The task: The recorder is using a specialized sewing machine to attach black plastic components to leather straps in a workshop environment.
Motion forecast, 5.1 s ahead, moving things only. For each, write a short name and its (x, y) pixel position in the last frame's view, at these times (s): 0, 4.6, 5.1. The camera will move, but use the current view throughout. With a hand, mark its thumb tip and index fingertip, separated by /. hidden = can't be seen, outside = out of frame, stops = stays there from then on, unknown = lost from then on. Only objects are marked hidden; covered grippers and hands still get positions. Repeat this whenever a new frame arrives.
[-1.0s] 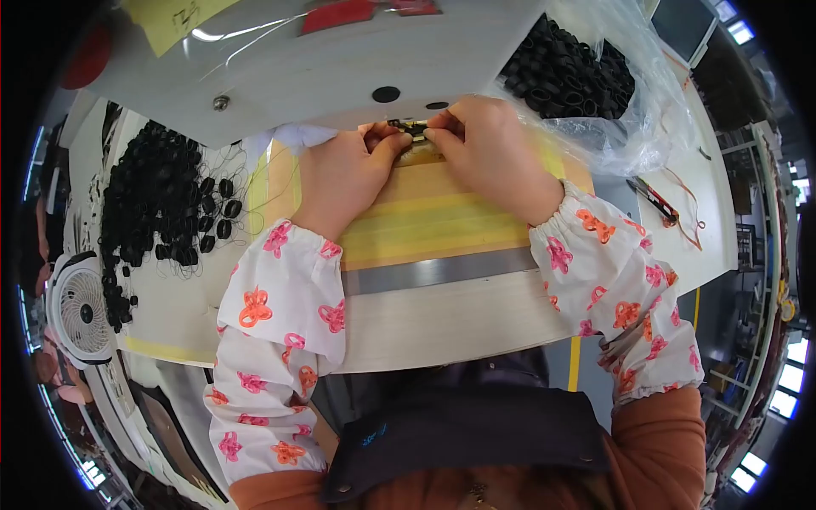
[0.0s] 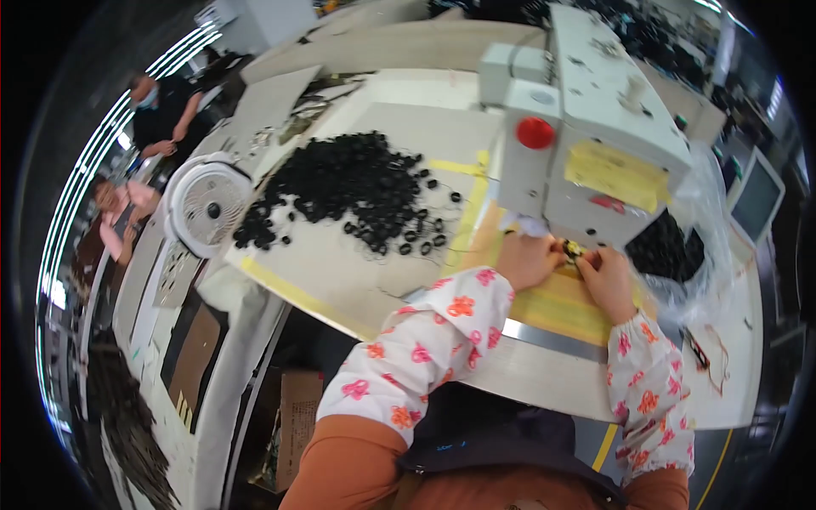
small black loop: (573, 250) hidden (524, 268)
left hand: (563, 258)/(552, 254) (530, 270)/(531, 264) (521, 275)/(518, 277)

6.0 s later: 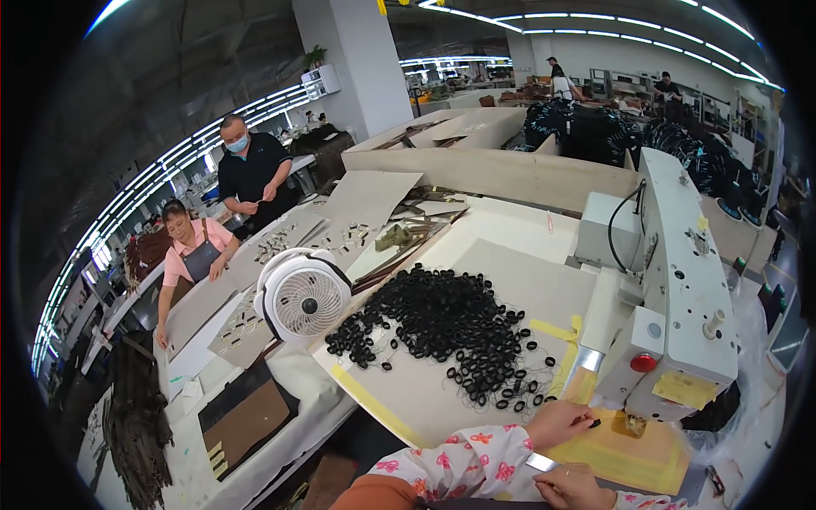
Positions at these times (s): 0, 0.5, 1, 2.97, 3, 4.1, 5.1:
small black loop: (595, 422) (586, 429) (588, 421) (621, 435) (625, 436) (613, 450) (623, 433)
left hand: (587, 422)/(584, 419) (581, 426)/(577, 422) (585, 419)/(585, 415) (609, 443)/(614, 433) (613, 442)/(617, 433) (604, 455)/(602, 452) (615, 428)/(622, 420)
right hand: (540, 488)/(538, 484) (530, 487)/(527, 481) (531, 486)/(531, 478) (615, 438)/(623, 433) (622, 437)/(629, 431) (646, 432)/(650, 427) (622, 445)/(627, 437)

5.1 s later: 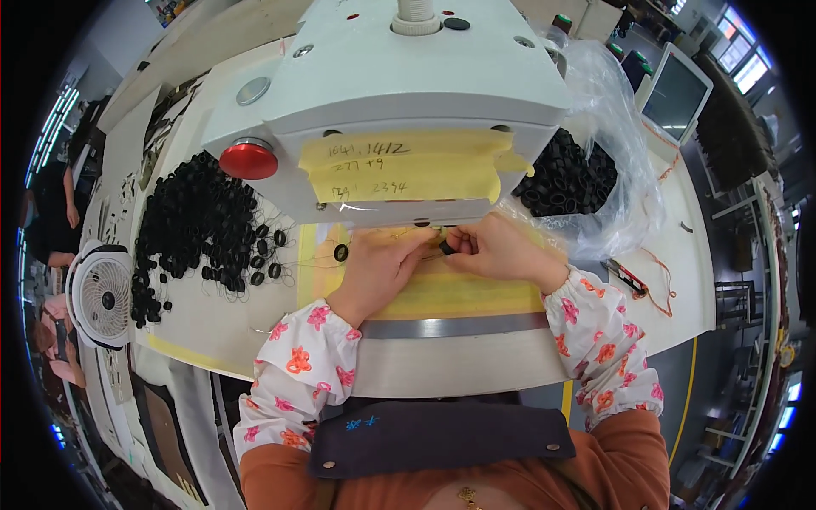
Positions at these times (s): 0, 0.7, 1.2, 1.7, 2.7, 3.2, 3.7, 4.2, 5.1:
small black loop: (446, 246) (441, 248) (436, 224) (440, 234) hidden hidden (439, 217) (362, 242) (362, 242)
left hand: (428, 245)/(431, 230) (440, 251)/(438, 239) (433, 230)/(426, 222) (425, 234)/(417, 225) (414, 236)/(417, 223) (411, 233)/(414, 222) (426, 223)/(409, 229) (344, 228)/(340, 230) unknown
right hand: (454, 262)/(458, 249) (455, 253)/(456, 244) (455, 225)/(459, 217) (452, 232)/(457, 228) (458, 235)/(459, 225) (450, 231)/(454, 225) (447, 226)/(459, 225) (525, 195)/(528, 181) (543, 194)/(539, 174)

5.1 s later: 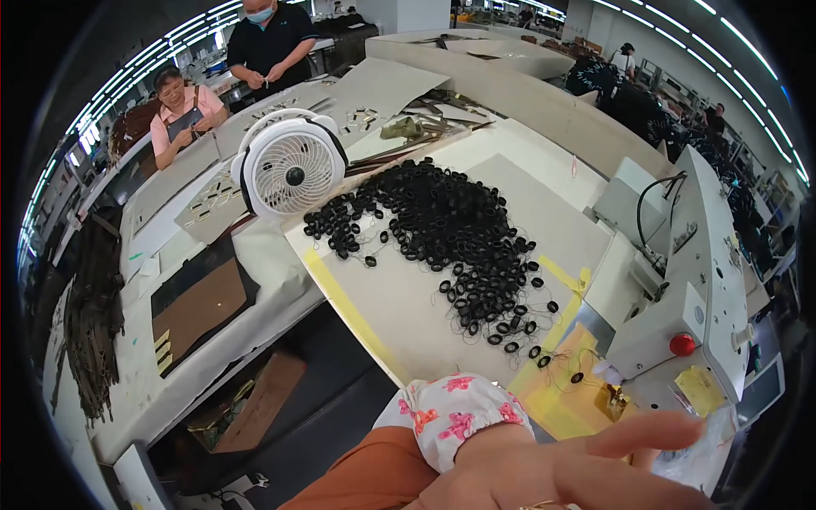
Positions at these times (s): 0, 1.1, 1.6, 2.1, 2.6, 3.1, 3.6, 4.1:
left hand: (410, 433)/(554, 433) (581, 284)/(584, 265) (510, 278)/(516, 268) (593, 386)/(594, 376) (596, 391)/(604, 382) (599, 399)/(601, 391) (595, 408)/(598, 406) (594, 419)/(605, 410)
right hand: (651, 416)/(660, 402) (654, 414)/(662, 404) (655, 410)/(661, 404) (665, 411)/(668, 409) (646, 421)/(650, 417) (623, 419)/(626, 406) (609, 424)/(618, 414) (609, 421)/(611, 411)

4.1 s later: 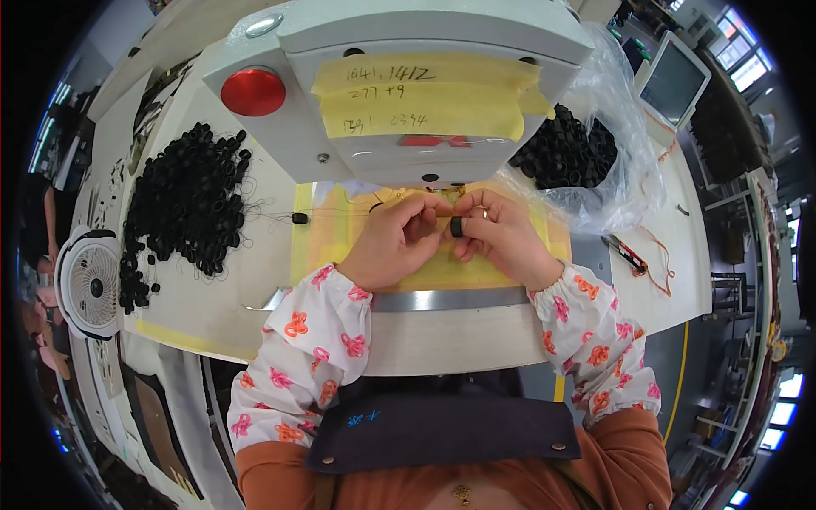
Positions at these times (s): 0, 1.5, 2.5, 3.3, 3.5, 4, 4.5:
small black loop: (456, 227) (435, 201) (434, 201) (431, 200) (436, 195) (443, 190) hidden
left hand: (435, 237)/(441, 216) (431, 211)/(424, 199) (420, 198)/(411, 191) (419, 201)/(408, 194) (424, 195)/(414, 187) (426, 218)/(425, 212) (433, 206)/(436, 200)
right hand: (459, 223)/(455, 210) (445, 211)/(450, 199) (451, 196)/(455, 192) (447, 198)/(456, 196) (452, 193)/(460, 192) (449, 196)/(459, 191) (442, 239)/(442, 230)

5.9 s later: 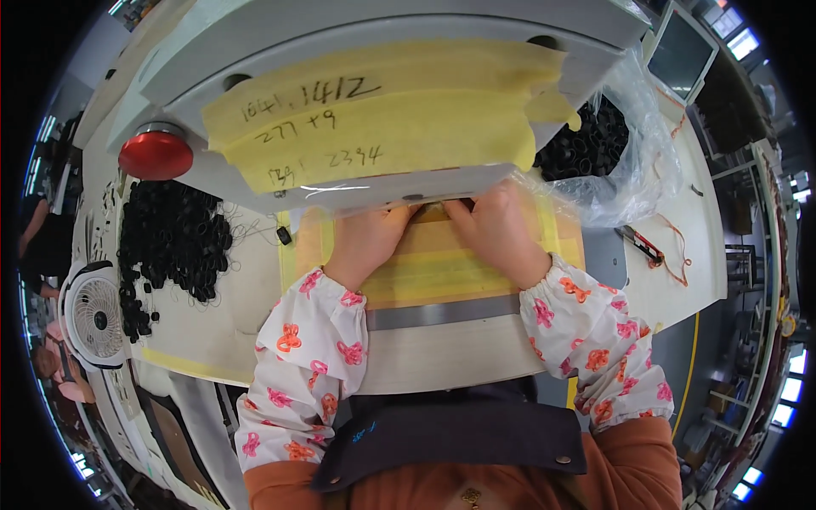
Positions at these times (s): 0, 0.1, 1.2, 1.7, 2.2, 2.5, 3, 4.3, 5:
small black loop: hidden hidden (431, 203) (423, 183) (367, 188) (367, 188) (367, 188) hidden hidden
small black loop: hidden hidden hidden hidden (524, 137) (516, 126) (486, 178) (399, 221) (428, 194)
left hand: (415, 197)/(411, 192) (414, 198)/(410, 191) (410, 200)/(404, 189) (414, 188)/(407, 182) (334, 197)/(325, 215) (404, 193)/(395, 174) (427, 186)/(411, 163) (429, 226)/(423, 218) (418, 199)/(410, 190)
right hand: (450, 194)/(454, 190) (450, 195)/(454, 191) (448, 193)/(456, 191) (445, 186)/(454, 183) (532, 143)/(527, 124) (528, 131)/(522, 119) (493, 176)/(494, 168) (442, 231)/(435, 212) (444, 196)/(448, 190)

